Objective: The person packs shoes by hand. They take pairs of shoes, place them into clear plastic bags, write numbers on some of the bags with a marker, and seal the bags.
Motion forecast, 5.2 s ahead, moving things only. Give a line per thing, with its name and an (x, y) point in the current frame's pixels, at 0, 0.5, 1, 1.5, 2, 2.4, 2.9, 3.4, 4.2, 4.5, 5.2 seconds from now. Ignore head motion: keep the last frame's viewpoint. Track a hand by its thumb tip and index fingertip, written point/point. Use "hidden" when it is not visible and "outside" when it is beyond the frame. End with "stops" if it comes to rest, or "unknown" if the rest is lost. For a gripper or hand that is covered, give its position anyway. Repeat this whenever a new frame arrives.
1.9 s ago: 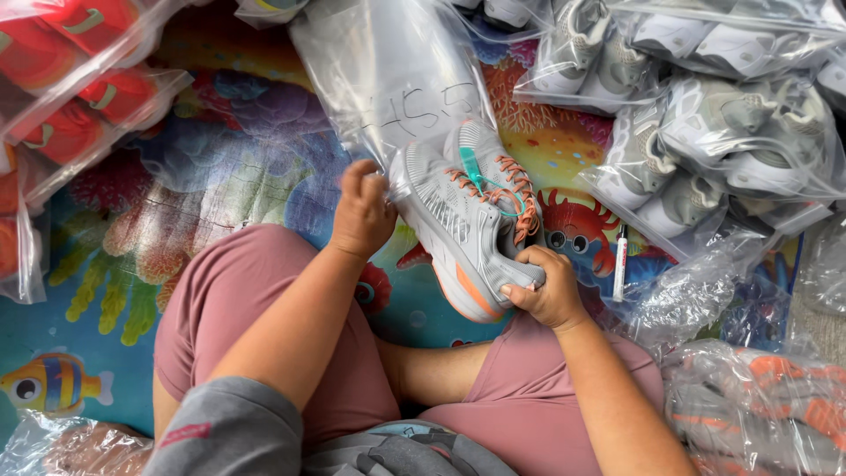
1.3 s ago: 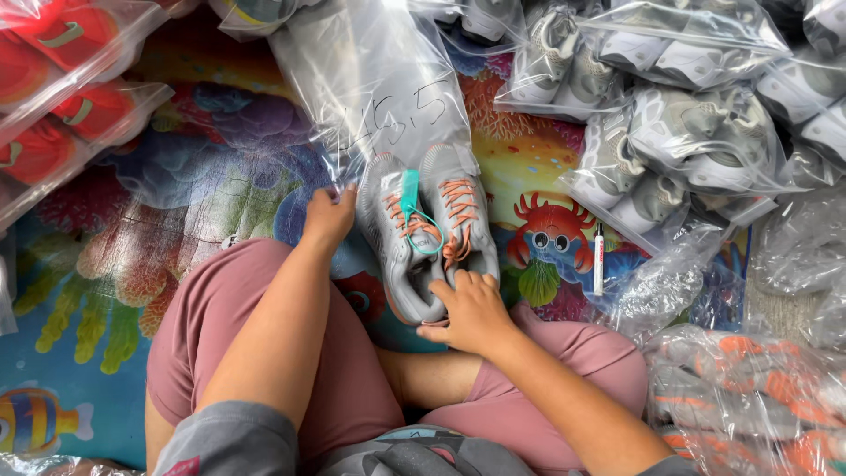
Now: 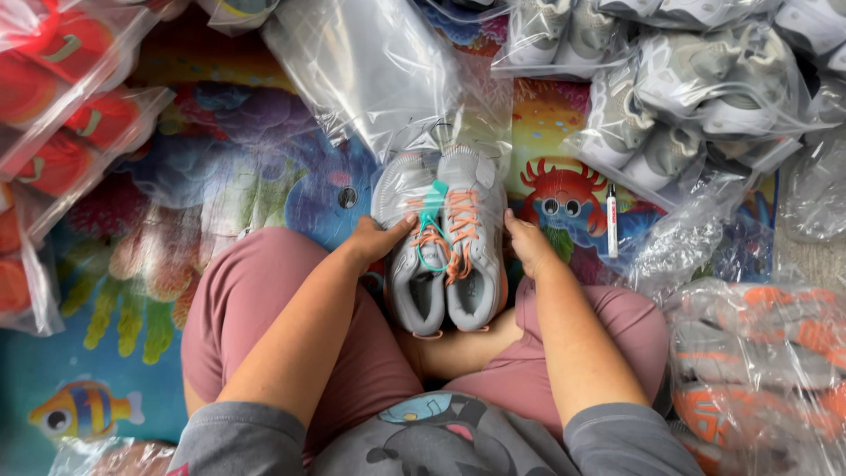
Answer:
pair of gray sneakers with orange laces and teal tag: (440, 238) (445, 236) (437, 232) (443, 217) (452, 248) (464, 265) (449, 294) (465, 323) (459, 318) (457, 320) (477, 160)
clear zip bag marked 45.5: (443, 165) (448, 180) (439, 194) (445, 176) (452, 234) (463, 254) (451, 277) (457, 289) (456, 308) (461, 321) (478, 170)
left hand: (418, 220)/(378, 231) (392, 233)/(385, 223) (384, 298)/(397, 281) (378, 240)/(377, 236) (372, 234)/(373, 243) (384, 244)/(369, 256) (379, 253)/(386, 263) (432, 325)/(412, 325) (426, 340)/(392, 350) (356, 340)/(349, 321) (396, 223)/(405, 179)
right hand: (502, 208)/(495, 219) (496, 228)/(497, 232) (509, 284)/(499, 288) (502, 230)/(499, 234) (541, 258)/(527, 264) (556, 282)/(565, 297) (528, 323)/(519, 308) (540, 324)/(534, 326) (547, 322)/(560, 352) (560, 332)/(595, 337) (577, 199)/(554, 210)

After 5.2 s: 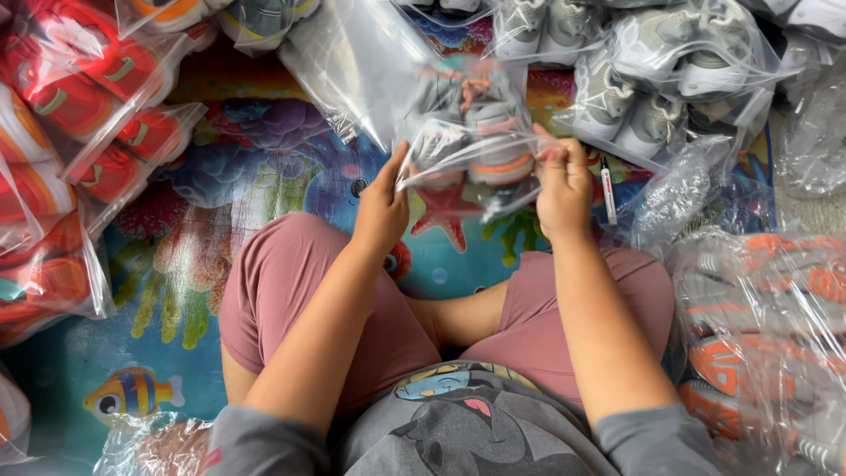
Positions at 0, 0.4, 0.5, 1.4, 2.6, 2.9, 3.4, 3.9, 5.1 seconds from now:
pair of gray sneakers with orange laces and teal tag: (467, 126) (452, 119) (453, 116) (450, 112) (461, 155) (458, 152) (457, 159) (460, 158) (461, 165)
clear zip bag marked 45.5: (468, 135) (453, 126) (454, 124) (453, 122) (464, 163) (462, 159) (462, 166) (464, 166) (465, 172)
left hand: (400, 192)/(405, 152) (425, 217)/(391, 210) (405, 207)/(396, 211) (406, 232)/(399, 229) (454, 249)/(445, 255) (450, 250)/(442, 256) (456, 257)/(444, 259) (446, 263)/(440, 268) (440, 268)/(438, 266)
right hand: (559, 149)/(541, 164) (500, 200)/(519, 188) (512, 198)/(520, 192) (430, 187)/(431, 135) (461, 229)/(462, 246) (448, 237)/(445, 256) (445, 244)/(445, 248) (443, 247)/(451, 246) (453, 241)/(458, 251)

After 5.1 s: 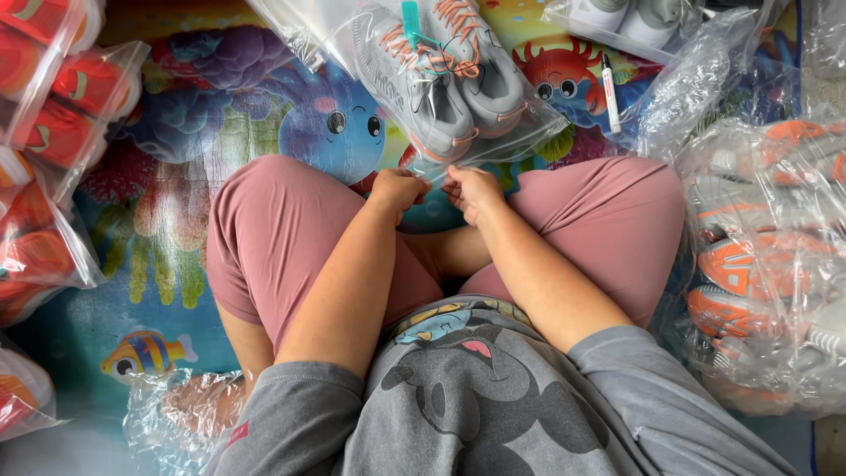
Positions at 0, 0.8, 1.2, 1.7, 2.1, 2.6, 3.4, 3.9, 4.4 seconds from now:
clear zip bag marked 45.5: (448, 79) (447, 78) (441, 79) (443, 81) (438, 82) stops
left hand: (431, 192)/(430, 190) (438, 157)/(423, 169) (431, 156)/(419, 185) (436, 160)/(415, 180) (433, 162)/(414, 184) (421, 156)/(412, 171) (437, 154)/(432, 167) (440, 159)/(429, 174) (429, 160)/(427, 173)
right hand: (444, 162)/(450, 172) (444, 157)/(449, 171) (441, 155)/(444, 161) (435, 158)/(443, 165) (425, 163)/(438, 174) (445, 152)/(449, 165) (452, 147)/(456, 162) (424, 154)/(445, 160) (434, 154)/(445, 166)

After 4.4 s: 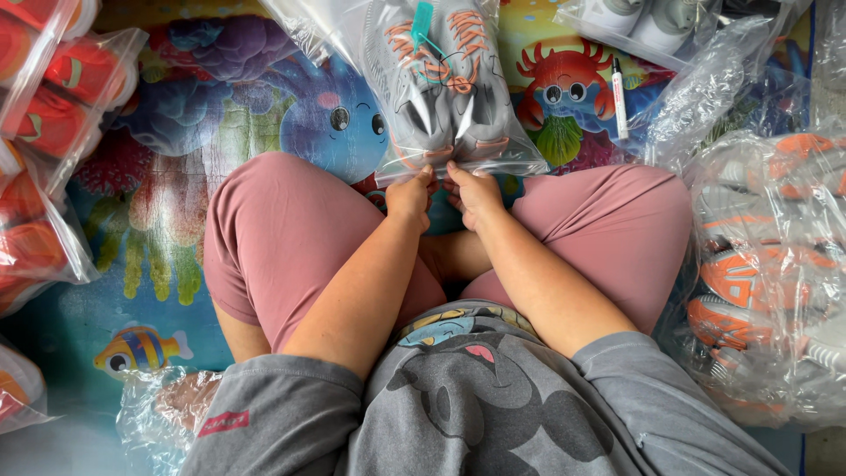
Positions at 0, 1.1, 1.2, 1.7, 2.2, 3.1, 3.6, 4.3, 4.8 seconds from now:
pair of gray sneakers with orange laces and teal tag: (442, 78) (444, 81) (442, 80) (445, 81) (438, 72) (435, 68) (432, 75) (428, 74) (427, 69)
clear zip bag marked 45.5: (443, 85) (445, 86) (443, 86) (448, 86) (438, 79) (435, 75) (432, 82) (427, 81) (426, 75)
left hand: (434, 164)/(431, 176) (426, 161)/(413, 175) (410, 163)/(414, 172) (414, 161)/(413, 167) (392, 153)/(399, 165) (399, 154)/(403, 186) (436, 158)/(433, 167) (419, 155)/(417, 163) (413, 144)/(412, 153)
right hand: (439, 157)/(450, 169) (424, 162)/(434, 165) (428, 162)/(434, 168) (415, 155)/(425, 163) (452, 144)/(458, 157) (435, 154)/(440, 167) (497, 151)/(497, 173) (511, 146)/(501, 153) (500, 126)/(500, 136)

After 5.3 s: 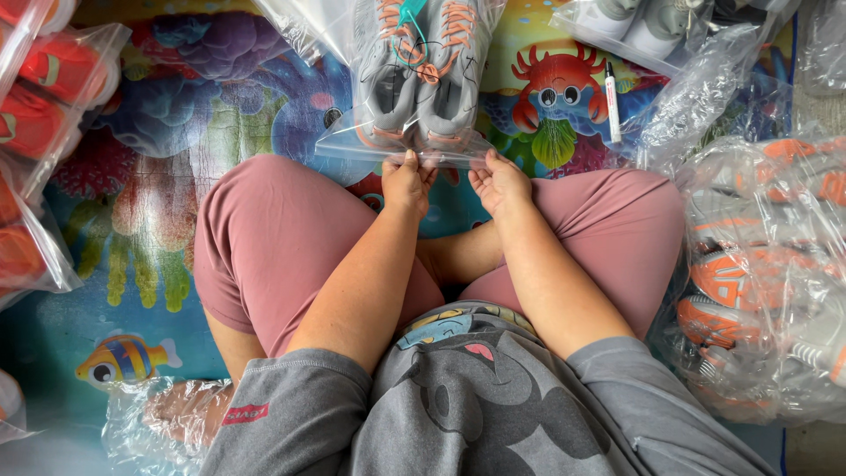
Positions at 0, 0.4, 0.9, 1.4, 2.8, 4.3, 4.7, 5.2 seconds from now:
left hand: (410, 141)/(406, 146) (414, 143)/(411, 148) (413, 147)/(411, 153) (415, 148)/(415, 155) (424, 150)/(421, 160) (433, 150)/(427, 159) (417, 145)/(415, 156) (407, 146)/(406, 157)
right hand: (488, 138)/(488, 147) (496, 132)/(495, 138) (442, 146)/(452, 159) (444, 145)/(448, 157) (449, 144)/(450, 156) (428, 147)/(436, 158) (444, 141)/(448, 152) (428, 143)/(435, 159)

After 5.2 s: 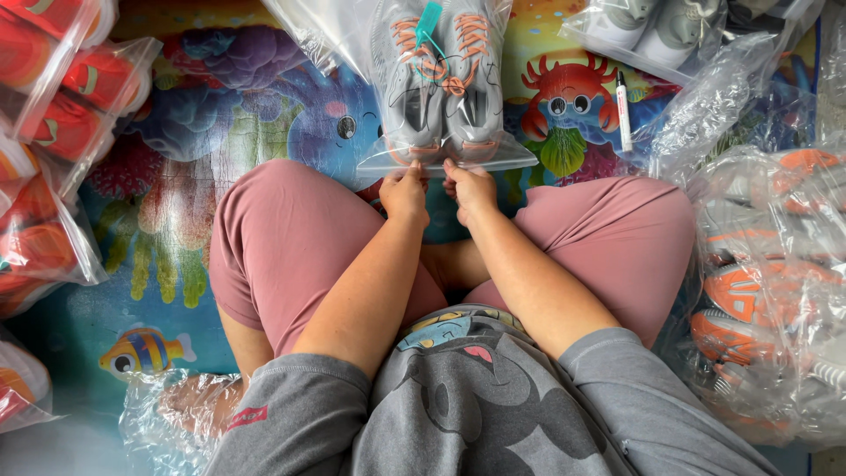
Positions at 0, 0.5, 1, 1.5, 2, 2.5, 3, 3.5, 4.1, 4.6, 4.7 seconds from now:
pair of gray sneakers with orange laces and teal tag: (440, 78) (447, 74) (447, 77) (444, 72) (445, 71) (453, 78) (452, 73) (447, 71) (444, 66) (435, 48) (449, 60)
clear zip bag marked 45.5: (440, 85) (448, 81) (448, 84) (445, 78) (446, 78) (458, 85) (456, 80) (449, 78) (445, 73) (438, 57) (452, 68)
left hand: (419, 154)/(418, 165) (393, 154)/(389, 167) (428, 158)/(413, 169) (416, 157)/(404, 170) (391, 161)/(386, 168) (441, 191)/(436, 190) (426, 173)/(427, 179) (402, 165)/(403, 174) (393, 166)/(396, 174) (414, 107)/(407, 150) (429, 114)/(419, 144)
right hand: (439, 151)/(446, 167) (455, 146)/(459, 157) (420, 158)/(432, 164) (499, 139)/(503, 147) (549, 121)/(552, 130) (414, 178)/(425, 185) (440, 156)/(450, 163) (517, 123)/(517, 131) (562, 108)/(541, 122) (507, 93)/(516, 105) (520, 94)/(525, 111)

